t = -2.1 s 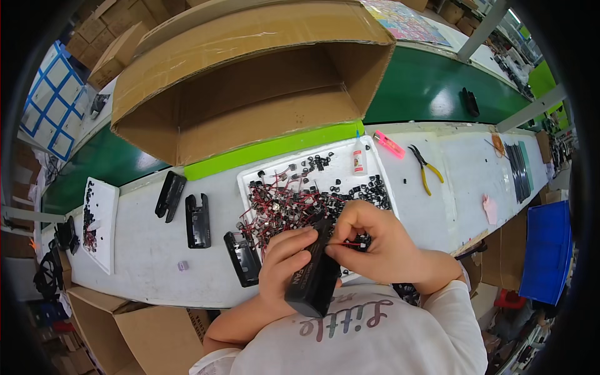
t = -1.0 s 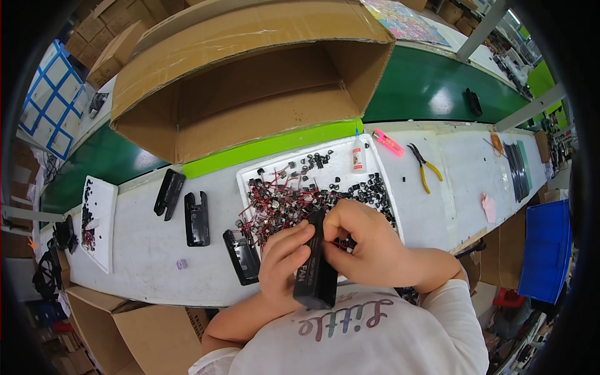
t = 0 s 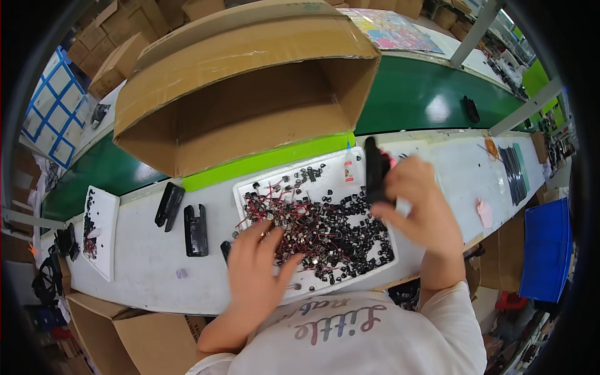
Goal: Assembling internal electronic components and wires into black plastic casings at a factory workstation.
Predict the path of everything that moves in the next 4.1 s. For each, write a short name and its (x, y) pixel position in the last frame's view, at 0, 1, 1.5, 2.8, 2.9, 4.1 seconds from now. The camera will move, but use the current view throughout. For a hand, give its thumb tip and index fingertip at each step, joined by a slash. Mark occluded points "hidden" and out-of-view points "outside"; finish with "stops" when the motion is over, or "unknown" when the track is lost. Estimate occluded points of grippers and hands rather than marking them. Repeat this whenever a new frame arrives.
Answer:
black plastic casing: (376, 172) (417, 102) stops
black plastic casing: (226, 250) (225, 262) (295, 267) (313, 254) (314, 255) (303, 265)
white glue bottle with blue tip: (349, 168) (349, 168) (349, 168) (349, 168) (349, 168) (361, 254)
left hand: (295, 257)/(278, 231) (233, 252)/(223, 230) (270, 240)/(299, 231) (325, 277)/(299, 238) (326, 277)/(299, 239) (294, 261)/(300, 235)
right hand: (377, 214)/(394, 203) (351, 213)/(348, 202) (340, 210)/(342, 205) (312, 250)/(319, 242) (312, 250)/(321, 242) (339, 265)/(341, 245)

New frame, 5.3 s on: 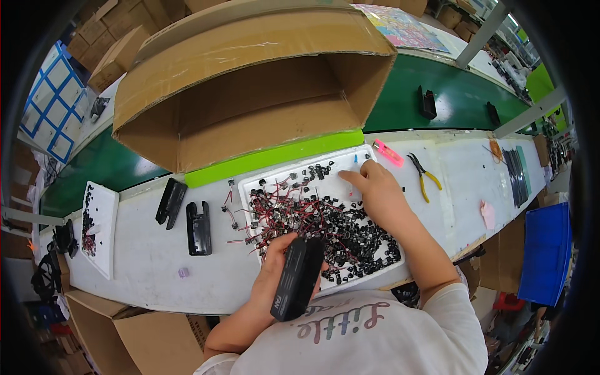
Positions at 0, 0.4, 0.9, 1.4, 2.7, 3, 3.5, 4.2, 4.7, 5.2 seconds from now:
black plastic casing: (297, 278) (312, 285) (318, 287) (307, 274) (308, 260) (308, 260) (304, 263) (285, 257) (293, 259) (299, 261)
left hand: (273, 252)/(297, 241) (309, 255)/(327, 262) (330, 290)/(325, 250) (318, 296)/(321, 261) (314, 274)/(321, 251) (315, 274)/(321, 250) (312, 282)/(320, 245) (290, 278)/(297, 236) (301, 278)/(306, 239) (313, 282)/(318, 237)
right hand: (364, 191)/(348, 176) (330, 250)/(315, 241) (344, 260)/(334, 257) (317, 239)/(308, 223) (330, 233)/(329, 231) (332, 230)/(331, 227) (339, 237)/(340, 232) (344, 207)/(343, 201) (336, 201)/(334, 197) (334, 230)/(335, 221)

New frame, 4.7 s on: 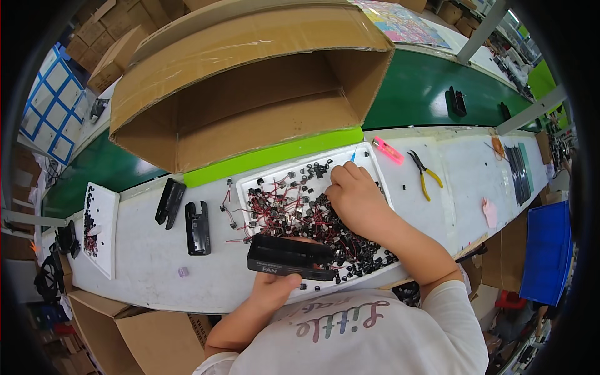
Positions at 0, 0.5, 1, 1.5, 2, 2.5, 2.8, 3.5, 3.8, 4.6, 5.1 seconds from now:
black plastic casing: (292, 258) (298, 260) (289, 251) (288, 251) (286, 250) (268, 245) (272, 249) (274, 253) (282, 273) (297, 268) (335, 254)
left hand: (299, 278)/(305, 238) (311, 282)/(317, 236) (284, 264)/(316, 239) (278, 262)/(314, 240) (286, 268)/(312, 230) (265, 259)/(282, 226) (275, 266)/(289, 228) (260, 267)/(301, 234) (311, 295)/(299, 243) (321, 288)/(312, 239) (323, 265)/(331, 231)
right hand: (336, 199)/(334, 195) (334, 229)/(334, 220) (336, 244)/(334, 234) (337, 239)/(333, 233) (343, 227)/(345, 223) (331, 199)/(329, 194) (317, 192)/(317, 188) (328, 239)/(324, 228) (328, 260)/(328, 253) (331, 258)/(332, 249) (344, 205)/(344, 199)

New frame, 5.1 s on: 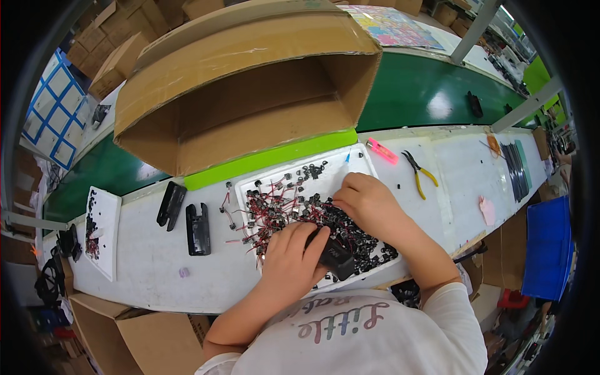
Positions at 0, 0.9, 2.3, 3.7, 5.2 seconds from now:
black plastic casing: (331, 253) (275, 246) (286, 254) (266, 253) (287, 254)
white glue bottle with blue tip: (343, 171) (343, 171) (367, 246) (369, 174) (346, 184)
left hand: (320, 264)/(327, 230) (297, 262)/(279, 222) (298, 275)/(294, 230) (289, 270)/(267, 225) (290, 277)/(300, 233)
right hand: (340, 205)/(339, 199) (313, 229)/(313, 220) (342, 258)/(342, 234) (379, 188)/(364, 174) (331, 241)/(323, 233)

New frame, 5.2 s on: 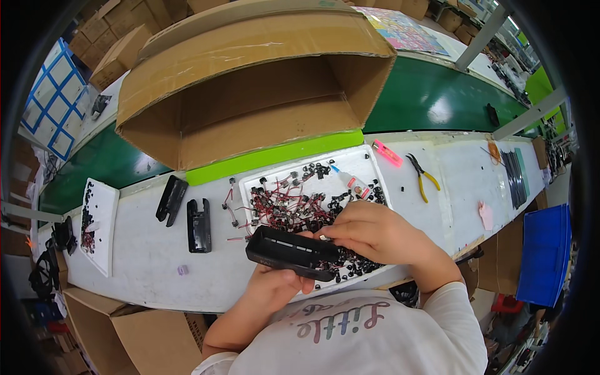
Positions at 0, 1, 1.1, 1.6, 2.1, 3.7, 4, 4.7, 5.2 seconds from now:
black plastic casing: (292, 253) (312, 268) (312, 267) (311, 257) (347, 237) (405, 106) stops
black plastic casing: (199, 226) (199, 226) (199, 226) (199, 226) (199, 226) (304, 258) (313, 257) (323, 259) (330, 263)
small component with red and black wires: (324, 238) (339, 248) (340, 246) (335, 239) hidden hidden hidden hidden hidden
left hand: (296, 276)/(306, 232) (327, 273)/(316, 245) (327, 274)/(319, 243) (329, 260)/(312, 230) (341, 259)/(329, 213) (285, 241)/(313, 239) (297, 235)/(325, 231) (314, 265)/(317, 232) (339, 288)/(322, 244)
right hand: (338, 241)/(330, 233) (332, 252)/(340, 244) (331, 252)/(338, 244) (332, 247)/(333, 235) (348, 281)/(353, 270) (360, 229)/(359, 224) (345, 242)/(345, 235) (340, 257)/(342, 247) (331, 258)/(336, 252)

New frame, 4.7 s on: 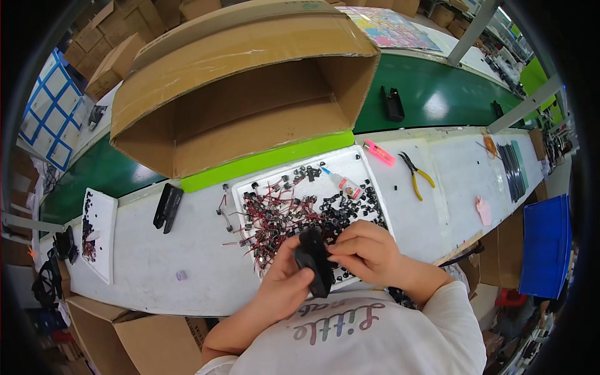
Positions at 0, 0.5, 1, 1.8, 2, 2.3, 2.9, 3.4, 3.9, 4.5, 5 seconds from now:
black plastic casing: (314, 262) (321, 266) (319, 268) (311, 268) (313, 269) (312, 269) (296, 273) (297, 260) (296, 259) (288, 259) (284, 255)
white glue bottle with blue tip: (344, 186) (344, 186) (344, 186) (370, 266) (369, 266) (364, 265) (356, 157) (335, 167) stops
left hand: (306, 268)/(310, 235) (333, 289)/(314, 247) (318, 274)/(312, 240) (307, 268)/(309, 240) (309, 270)/(310, 241) (309, 272)/(310, 242) (271, 253)/(281, 234) (304, 282)/(300, 234) (295, 273)/(304, 240) (281, 271)/(306, 240) (268, 265)/(298, 235)
right hand: (334, 259)/(334, 249) (324, 261)/(328, 254) (346, 204)/(342, 198) (342, 280)/(348, 255) (341, 282)/(345, 256) (339, 282)/(339, 256) (362, 168)/(347, 155) (332, 212)/(326, 205) (331, 216)/(330, 212) (325, 244)/(324, 237) (324, 241)/(320, 233)

